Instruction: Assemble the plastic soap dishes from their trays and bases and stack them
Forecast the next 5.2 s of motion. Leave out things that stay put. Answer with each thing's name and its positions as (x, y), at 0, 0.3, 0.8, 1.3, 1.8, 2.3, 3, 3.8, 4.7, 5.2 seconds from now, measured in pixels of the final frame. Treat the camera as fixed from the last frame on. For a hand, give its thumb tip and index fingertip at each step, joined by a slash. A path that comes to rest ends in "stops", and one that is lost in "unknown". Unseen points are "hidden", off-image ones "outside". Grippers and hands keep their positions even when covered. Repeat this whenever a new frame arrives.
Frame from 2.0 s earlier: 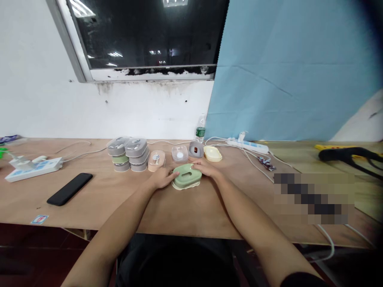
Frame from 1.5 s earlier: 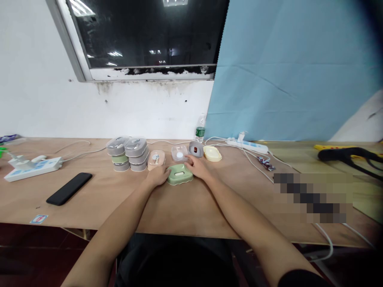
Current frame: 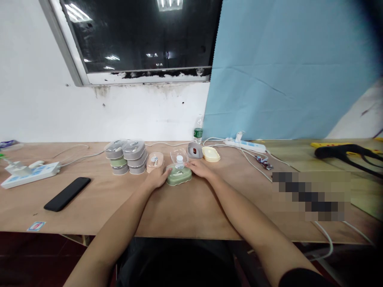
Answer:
green soap dish base: (179, 176) (179, 176) (178, 174) (160, 154) (159, 157) (156, 156) stops
clear soap dish lid: (179, 167) (179, 169) (179, 170) (161, 150) (160, 152) (156, 151) stops
cream soap dish tray: (211, 153) (211, 153) (211, 153) (211, 153) (211, 153) (211, 153) (209, 151) (203, 142) (181, 182) (178, 183)
left hand: (171, 168)/(168, 171) (173, 169)/(169, 170) (175, 186)/(172, 163) (164, 166)/(151, 149) (163, 165)/(154, 153) (159, 163)/(153, 153) (163, 162)/(159, 154) (174, 172)/(174, 164) (169, 177)/(171, 174) (169, 171)/(168, 164)
right hand: (185, 163)/(189, 171) (185, 165)/(190, 172) (185, 165)/(191, 171) (186, 161)/(190, 169) (184, 166)/(191, 170) (186, 164)/(191, 169) (208, 159)/(209, 155) (212, 148)/(213, 146) (193, 159)/(193, 156) (195, 156)/(200, 151)

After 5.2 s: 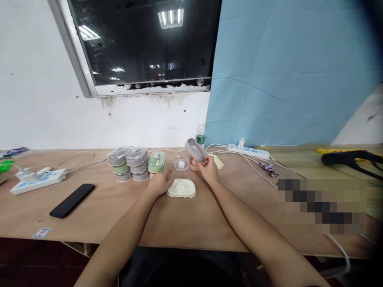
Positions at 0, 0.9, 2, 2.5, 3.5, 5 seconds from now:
grey soap dish base: (196, 150) (182, 180) (181, 183) (182, 184) (182, 184) (181, 174)
clear soap dish lid: (181, 163) (181, 163) (184, 165) (186, 163) (183, 178) (183, 172)
left hand: (172, 178)/(171, 171) (173, 173)/(170, 174) (175, 181)/(173, 179) (175, 175)/(169, 169) (173, 174)/(168, 181) (178, 188)/(177, 165)
right hand: (198, 162)/(203, 158) (188, 172)/(190, 179) (191, 172)/(189, 170) (196, 160)/(193, 164) (187, 171)/(197, 180) (190, 165)/(194, 175)

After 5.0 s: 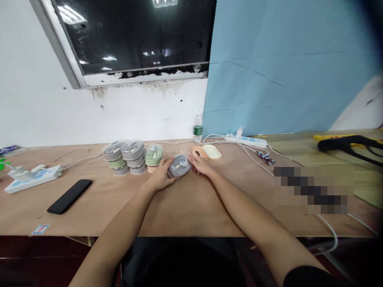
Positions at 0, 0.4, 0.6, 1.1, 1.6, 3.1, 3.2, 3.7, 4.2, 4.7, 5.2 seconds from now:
grey soap dish base: (179, 167) (177, 160) (163, 150) (152, 151) stops
clear soap dish lid: (180, 164) (178, 158) (165, 147) (152, 147) stops
peach soap dish base: (197, 151) (197, 151) (197, 151) (197, 151) (197, 151) (197, 151) (197, 151) (197, 151) (195, 152) (181, 153) (178, 167)
cream soap dish tray: (212, 151) (212, 151) (212, 151) (212, 151) (212, 151) (209, 140) (198, 144) (181, 176) (180, 174) (180, 174) (180, 180)
left hand: (176, 180)/(175, 158) (174, 174)/(174, 158) (166, 164)/(159, 150) (157, 158)/(143, 146) (158, 158)/(148, 147) (178, 181)/(175, 167) (177, 178)/(172, 163) (178, 180)/(175, 169) (178, 177)/(172, 170) (176, 171)/(168, 155) (176, 170)/(171, 160)
right hand: (188, 157)/(192, 167) (190, 154)/(192, 167) (190, 154)/(190, 165) (186, 162)/(189, 166) (192, 157)/(192, 159) (214, 146)/(214, 146) (208, 147)/(206, 148) (191, 162)/(194, 165) (198, 160)/(199, 153) (195, 156)/(195, 148) (186, 159)/(185, 165)

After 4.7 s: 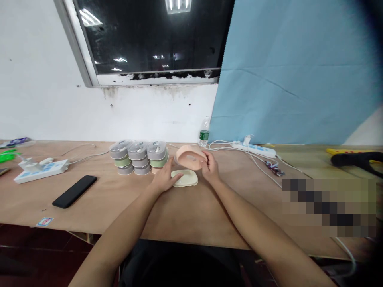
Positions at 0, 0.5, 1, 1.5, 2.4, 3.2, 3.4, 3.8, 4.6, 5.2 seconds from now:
peach soap dish base: (191, 157) (186, 171) (184, 176) (182, 176) (186, 178) (186, 175) (186, 175) (184, 170) (184, 166) (183, 166)
clear soap dish lid: (184, 160) (184, 160) (184, 160) (190, 163) (187, 172) (186, 169) (186, 169) (184, 166) (184, 162) (182, 162)
left hand: (182, 174)/(174, 157) (181, 174)/(176, 162) (175, 173)/(172, 174) (173, 172)/(171, 172) (178, 170)/(172, 157) (183, 179)/(177, 168) (183, 181)/(177, 169) (178, 175)/(175, 165) (180, 179)/(175, 164) (180, 180)/(176, 164)
right hand: (201, 160)/(201, 152) (192, 163)/(190, 169) (189, 167)/(187, 160) (197, 165)/(195, 165) (190, 159)/(189, 160) (190, 166)/(186, 164) (189, 165)/(186, 163) (186, 173)/(185, 162) stops

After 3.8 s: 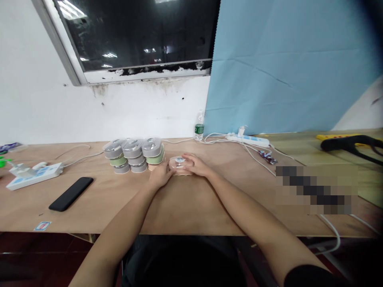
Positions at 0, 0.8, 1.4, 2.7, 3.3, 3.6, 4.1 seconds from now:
peach soap dish base: (180, 165) (180, 161) (178, 161) (176, 159) stops
clear soap dish lid: (180, 161) (180, 157) (178, 157) (176, 155) (173, 155) stops
left hand: (174, 170)/(171, 160) (176, 174)/(171, 160) (177, 175)/(172, 160) (179, 177)/(176, 162) stops
right hand: (183, 167)/(181, 157) (182, 170)/(182, 155) (181, 167)/(179, 156) (180, 170)/(181, 153) (180, 170)/(179, 156) (181, 170)/(180, 167) (181, 170)/(180, 168)

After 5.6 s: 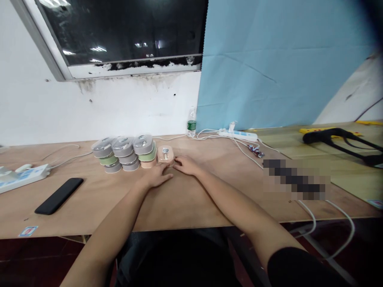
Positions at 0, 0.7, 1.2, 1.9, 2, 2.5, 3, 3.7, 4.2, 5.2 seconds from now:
peach soap dish base: (166, 155) (166, 155) (166, 155) (166, 155) (166, 155) (166, 155) (166, 155) (165, 156) (168, 158) (208, 143)
clear soap dish lid: (166, 151) (166, 151) (166, 151) (168, 152) (169, 152) (195, 143) (194, 146) (188, 145) stops
right hand: (173, 167)/(174, 165) (173, 167)/(174, 164) (173, 166)/(172, 149) (170, 164)/(170, 152) (171, 163)/(170, 153) (207, 141)/(202, 142) (198, 145)/(204, 142) (169, 168)/(167, 160) (173, 159)/(171, 159) (217, 141)/(214, 144)

